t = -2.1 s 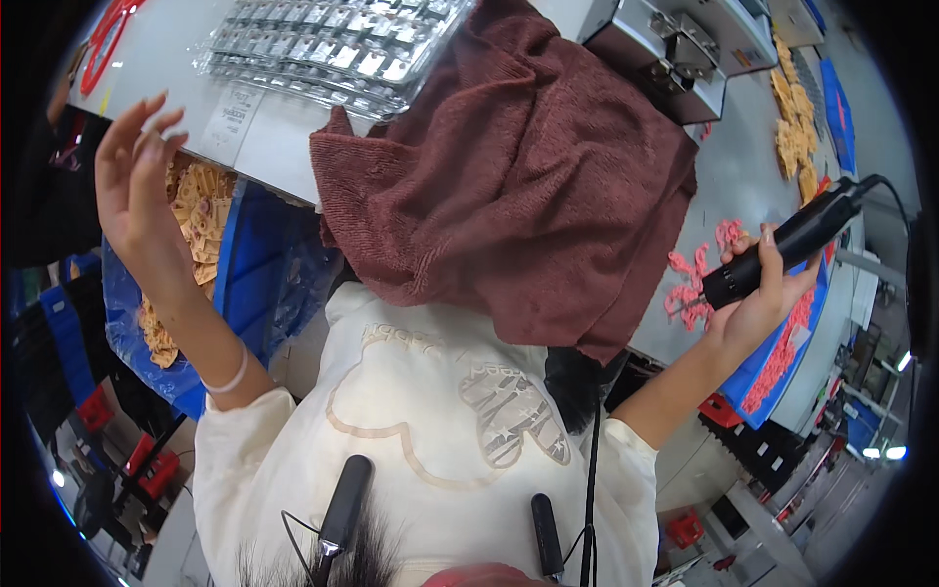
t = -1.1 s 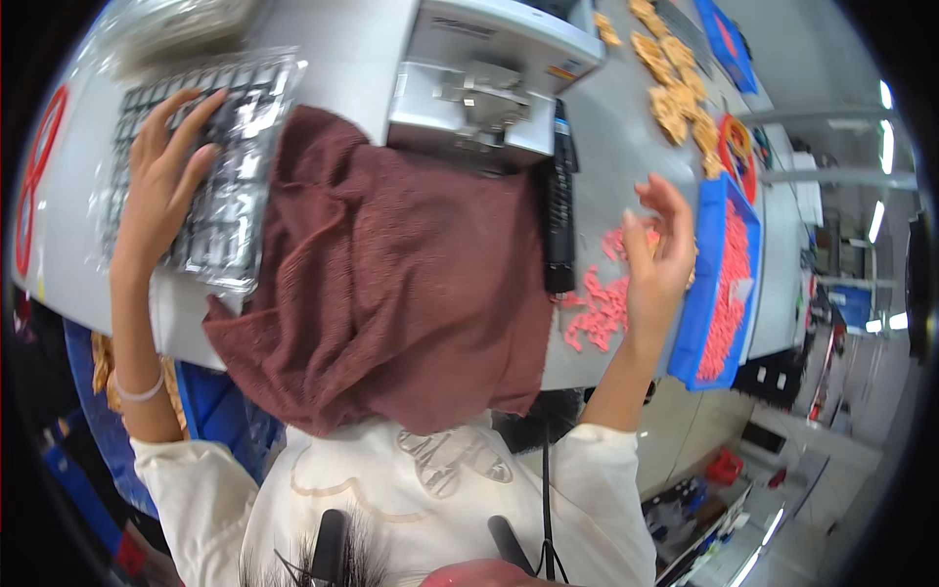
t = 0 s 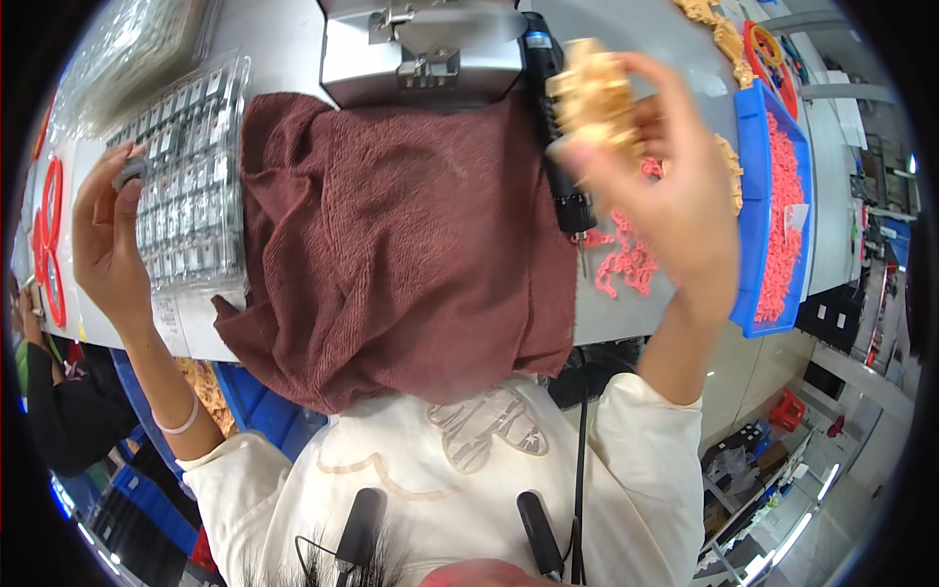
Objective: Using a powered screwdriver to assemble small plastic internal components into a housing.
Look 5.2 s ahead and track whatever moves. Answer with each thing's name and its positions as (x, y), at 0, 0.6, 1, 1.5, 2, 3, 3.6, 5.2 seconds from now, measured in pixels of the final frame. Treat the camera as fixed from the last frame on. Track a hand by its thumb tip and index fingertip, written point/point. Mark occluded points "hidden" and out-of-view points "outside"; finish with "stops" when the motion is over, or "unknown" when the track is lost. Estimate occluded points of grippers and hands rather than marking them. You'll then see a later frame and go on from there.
black electric screwdriver: (555, 132) (555, 132) (555, 132) (555, 132) (555, 132) (555, 132) (555, 132) outside
tan plastic housing: (594, 110) (414, 231) (426, 219) (412, 198) (388, 197) (410, 212) (418, 216) (413, 181)
small silver motor: (131, 172) (433, 175) hidden hidden hidden hidden hidden hidden
small pink plastic lever: hidden hidden hidden hidden (638, 173) (425, 163) (447, 168) (463, 173)
left hand: (136, 181)/(126, 151) (413, 184)/(438, 154) (407, 190)/(456, 148) (429, 216)/(441, 142) (405, 267)/(438, 152) (454, 264)/(442, 101) (436, 254)/(433, 118) (446, 190)/(452, 156)
right hand: (561, 149)/(608, 70) (505, 248)/(541, 171) (646, 244)/(653, 202) (670, 196)/(667, 169) (632, 177)/(634, 166) (449, 162)/(435, 144) (454, 191)/(454, 159) outside

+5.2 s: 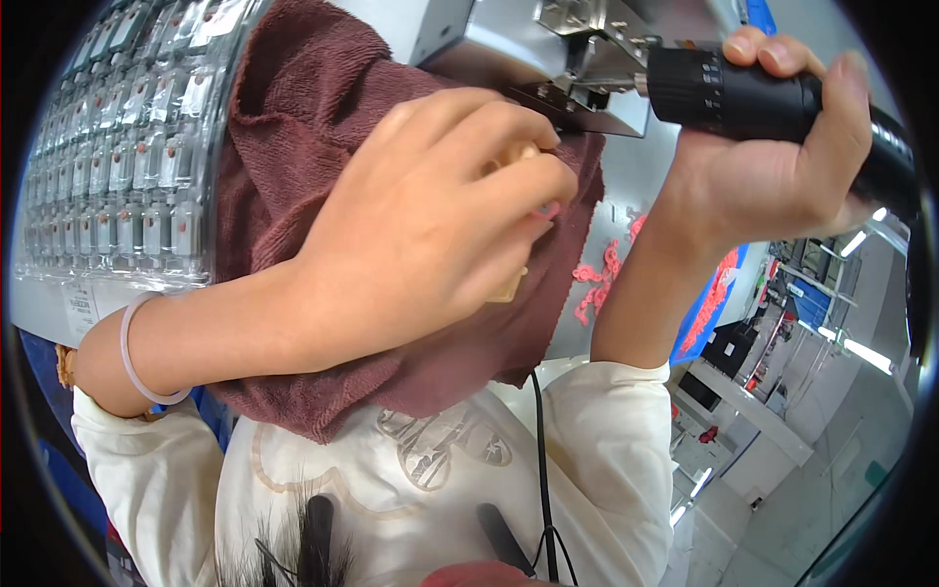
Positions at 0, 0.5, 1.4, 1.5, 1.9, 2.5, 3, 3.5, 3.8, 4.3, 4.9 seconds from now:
black electric screwdriver: (792, 114) (780, 107) (777, 82) (770, 121) (815, 248) (748, 253) (735, 270) (721, 286) (728, 288) (826, 172) (788, 75)
tan plastic housing: (514, 213) (512, 214) (507, 211) (505, 215) (509, 211) (509, 215) (505, 212) (502, 209) (507, 209) (511, 203) (519, 190)
right hand: (855, 99)/(836, 91) (862, 125)/(845, 105) (811, 68)/(790, 33) (799, 78)/(779, 45) (880, 275)/(866, 229) (806, 261)/(775, 203) unknown

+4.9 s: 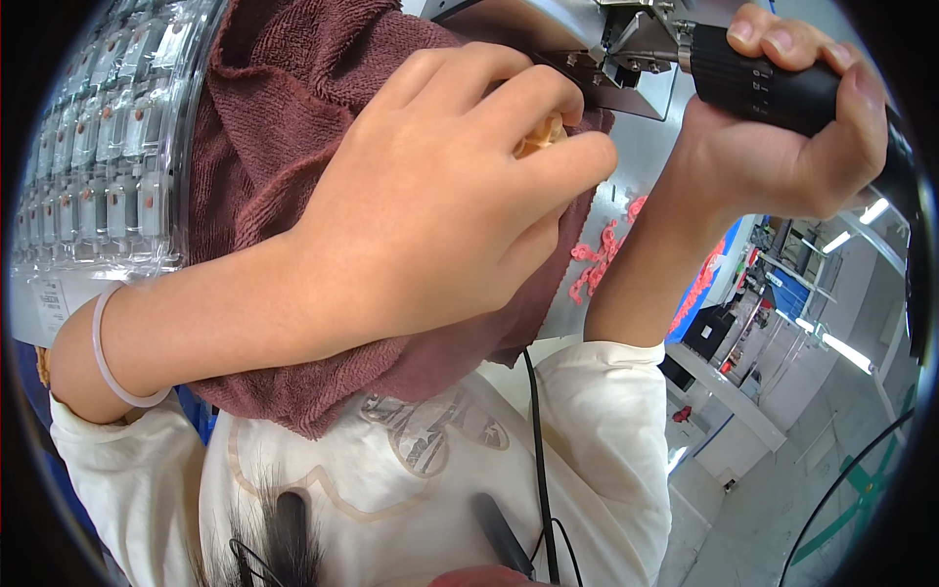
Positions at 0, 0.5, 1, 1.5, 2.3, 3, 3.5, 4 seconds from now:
black electric screwdriver: (822, 100) (806, 129) (799, 255) (768, 225) (749, 246) (751, 215) (785, 371) (758, 353)
tan plastic housing: (536, 169) (525, 207) (519, 210) (521, 211) (528, 199) (520, 209) (514, 219) hidden
left hand: (529, 188)/(567, 171) (530, 188)/(563, 164) (535, 193)/(564, 167) (536, 190)/(571, 161) (531, 195)/(560, 175) (533, 194)/(564, 156) (509, 238)/(584, 171) unknown
right hand: (860, 87)/(832, 50) (859, 119)/(829, 74) (866, 291)/(858, 254) (847, 248)/(829, 199) (835, 252)/(806, 197) (817, 198)/(845, 190) (818, 336)/(845, 281) (760, 316)/(783, 263)

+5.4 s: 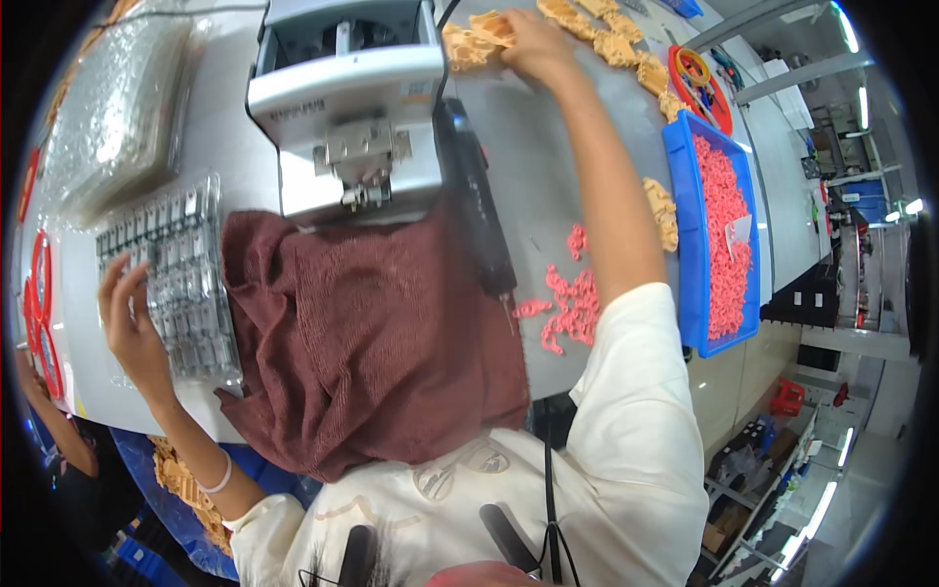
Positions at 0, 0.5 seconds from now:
tan plastic housing: (493, 29) (486, 262)
small silver motor: (136, 261) (157, 291)
left hand: (134, 289)/(135, 264) (155, 308)/(138, 286)
right hand: (512, 45)/(502, 19) (521, 245)/(501, 207)

